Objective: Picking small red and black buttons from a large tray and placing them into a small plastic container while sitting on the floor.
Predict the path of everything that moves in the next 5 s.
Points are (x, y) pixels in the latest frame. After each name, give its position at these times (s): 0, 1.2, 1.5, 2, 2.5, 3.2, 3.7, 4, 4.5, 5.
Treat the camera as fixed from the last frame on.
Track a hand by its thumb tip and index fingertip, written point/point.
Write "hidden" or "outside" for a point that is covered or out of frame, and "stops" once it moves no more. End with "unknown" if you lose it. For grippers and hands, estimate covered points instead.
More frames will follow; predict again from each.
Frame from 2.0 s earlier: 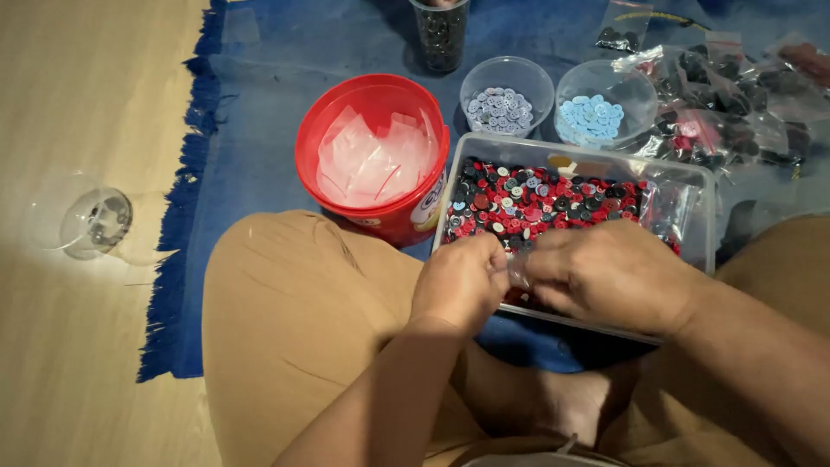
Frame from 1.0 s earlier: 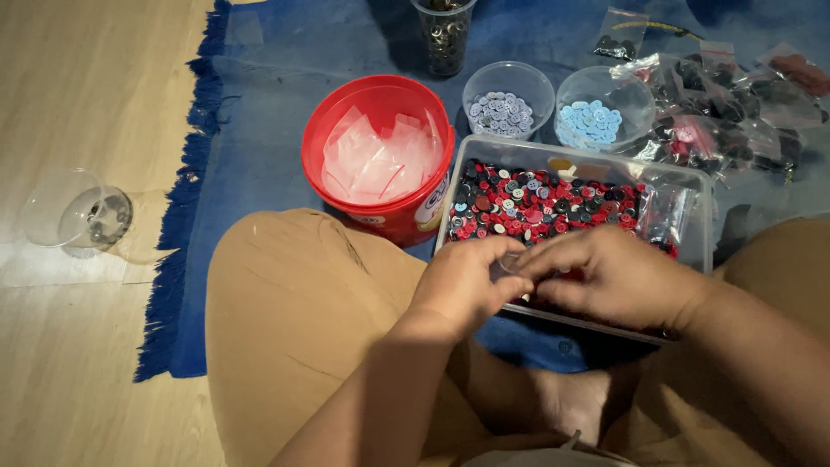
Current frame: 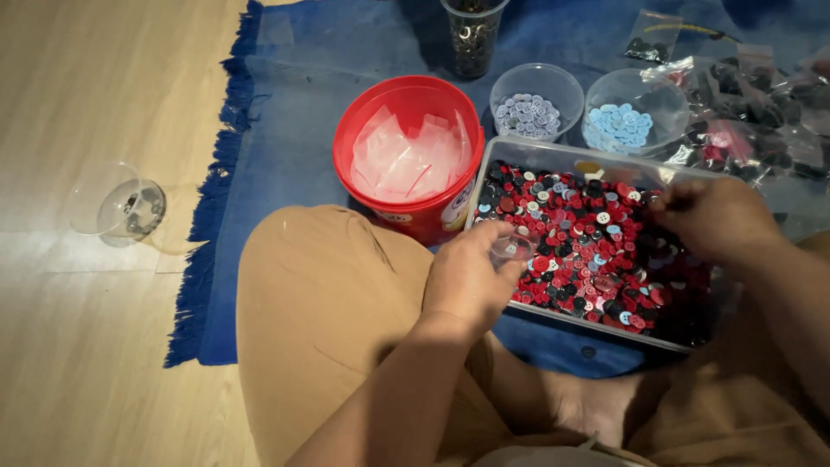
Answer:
small clear plastic bag: (511, 250) (534, 262) (535, 265) (540, 256) (535, 259) (534, 260) (537, 260) (533, 262) (527, 249) (529, 249)
left hand: (515, 268)/(511, 234) (538, 274)/(529, 242) (541, 280)/(530, 248) (544, 269)/(540, 245) (537, 275)/(529, 239) (540, 282)/(532, 244) (536, 281)/(531, 244) (542, 283)/(533, 260) (529, 262)/(526, 233) (535, 261)/(526, 234)
right hand: (662, 222)/(663, 217) (600, 237)/(608, 236) (601, 229)/(605, 230) (586, 241)/(583, 229) (604, 216)/(599, 216) (625, 213)/(615, 212) (569, 242)/(557, 241) (550, 263)/(538, 262) (633, 220)/(631, 211) (598, 251)/(597, 248)

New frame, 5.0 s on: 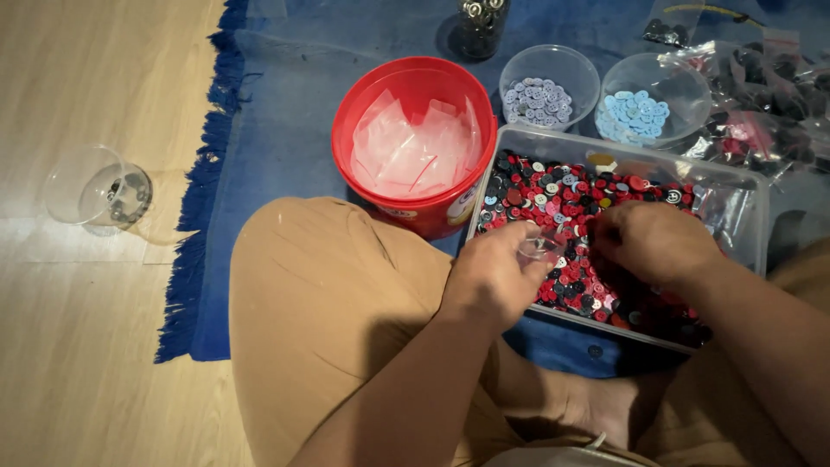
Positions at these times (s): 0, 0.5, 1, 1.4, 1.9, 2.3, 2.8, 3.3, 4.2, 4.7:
left hand: (546, 262)/(537, 233) (540, 273)/(537, 237) (546, 265)/(536, 230) (537, 274)/(535, 238) (545, 262)/(540, 233) (538, 267)/(534, 229) (537, 274)/(539, 246) (538, 270)/(535, 230) (536, 274)/(535, 238) (536, 280)/(538, 255)
right hand: (608, 249)/(606, 246) (595, 221)/(585, 221) (592, 246)/(589, 246) (600, 229)/(602, 219) (589, 223)/(579, 216) (567, 266)/(571, 257) (579, 244)/(564, 243) (588, 291)/(583, 296) (602, 299)/(595, 301) (563, 262)/(544, 253)

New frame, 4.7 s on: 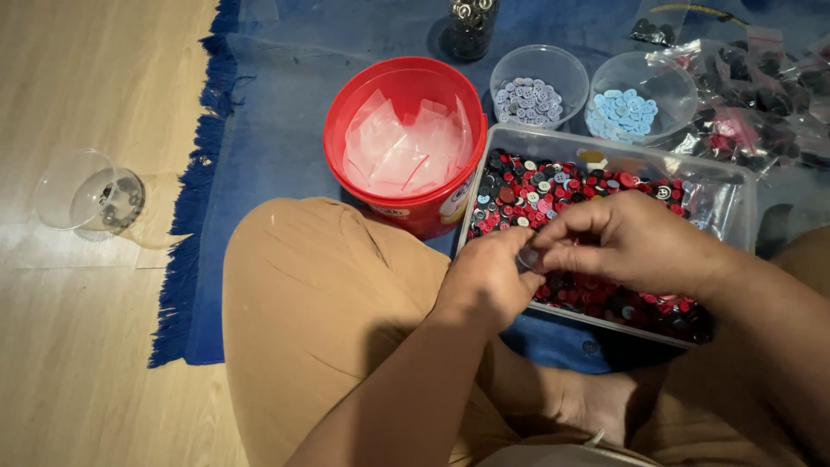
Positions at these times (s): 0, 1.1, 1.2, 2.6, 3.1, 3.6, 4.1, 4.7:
left hand: (529, 281)/(530, 256) (527, 265)/(525, 229) (528, 266)/(524, 229) (535, 275)/(532, 241) (533, 274)/(528, 242) (533, 280)/(529, 244) (521, 286)/(530, 256) (536, 279)/(530, 241)
right hand: (555, 263)/(536, 254) (563, 286)/(549, 275) (570, 279)/(557, 268) (575, 289)/(571, 277) (590, 298)/(580, 292) (606, 277)/(605, 287) (544, 280)/(531, 259) (588, 213)/(577, 194)

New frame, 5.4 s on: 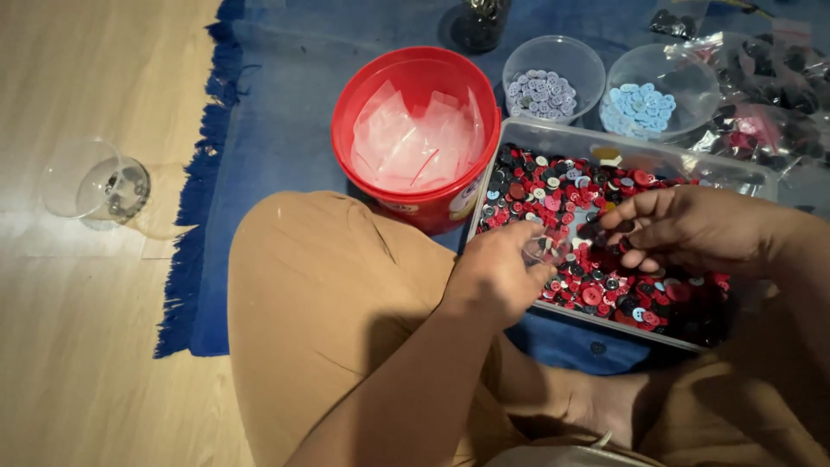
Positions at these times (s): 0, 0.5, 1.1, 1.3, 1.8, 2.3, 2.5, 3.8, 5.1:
left hand: (542, 272)/(537, 232) (541, 273)/(538, 233) (541, 276)/(539, 238) (543, 275)/(540, 238) (544, 273)/(539, 238) (547, 275)/(541, 238) (547, 275)/(541, 238) (542, 277)/(539, 235) (539, 284)/(545, 253)
right hand: (636, 245)/(607, 232) (630, 239)/(612, 237) (618, 258)/(610, 253) (603, 286)/(601, 273) (651, 212)/(630, 207) (596, 232)/(590, 219) (604, 241)/(597, 223) (627, 268)/(622, 265) (568, 265)/(550, 258)

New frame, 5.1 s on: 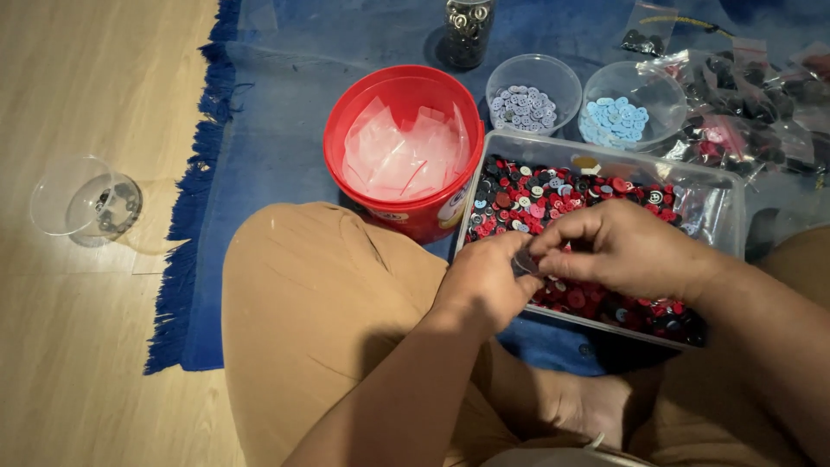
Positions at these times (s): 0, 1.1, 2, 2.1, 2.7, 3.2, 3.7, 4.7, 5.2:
left hand: (527, 286)/(532, 256) (533, 275)/(524, 235) (531, 279)/(526, 239) (541, 279)/(530, 240) (530, 286)/(526, 243) (530, 284)/(526, 241) (531, 282)/(525, 239) (528, 285)/(527, 257) (530, 274)/(534, 247)
right hand: (554, 268)/(537, 261) (594, 251)/(580, 256) (563, 252)/(566, 249) (554, 260)/(557, 255) (572, 254)/(562, 253) (611, 223)/(594, 213) (599, 229)/(590, 224) (557, 268)/(536, 253) (636, 237)/(626, 230)

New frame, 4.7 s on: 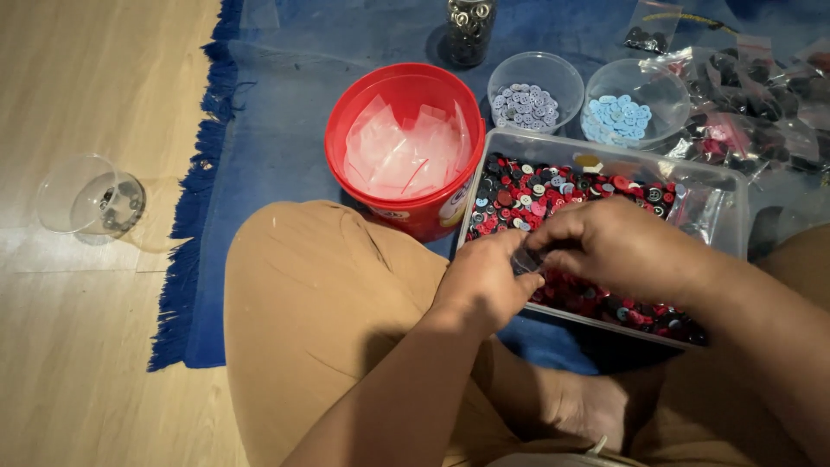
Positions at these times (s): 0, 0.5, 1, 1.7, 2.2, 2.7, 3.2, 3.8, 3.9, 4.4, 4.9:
left hand: (528, 283)/(527, 256) (530, 272)/(534, 245) (532, 272)/(533, 241) (530, 274)/(530, 240) (527, 276)/(528, 239) (527, 282)/(531, 246) (528, 277)/(527, 239) stops
right hand: (557, 266)/(537, 251) (638, 236)/(627, 229) (604, 256)/(596, 255) (589, 254)/(599, 259) (610, 231)/(606, 232) (571, 233)/(554, 232) (582, 265)/(579, 266) (596, 272)/(594, 270) (601, 264)/(597, 259) (562, 250)/(555, 255) (599, 209)/(588, 202)

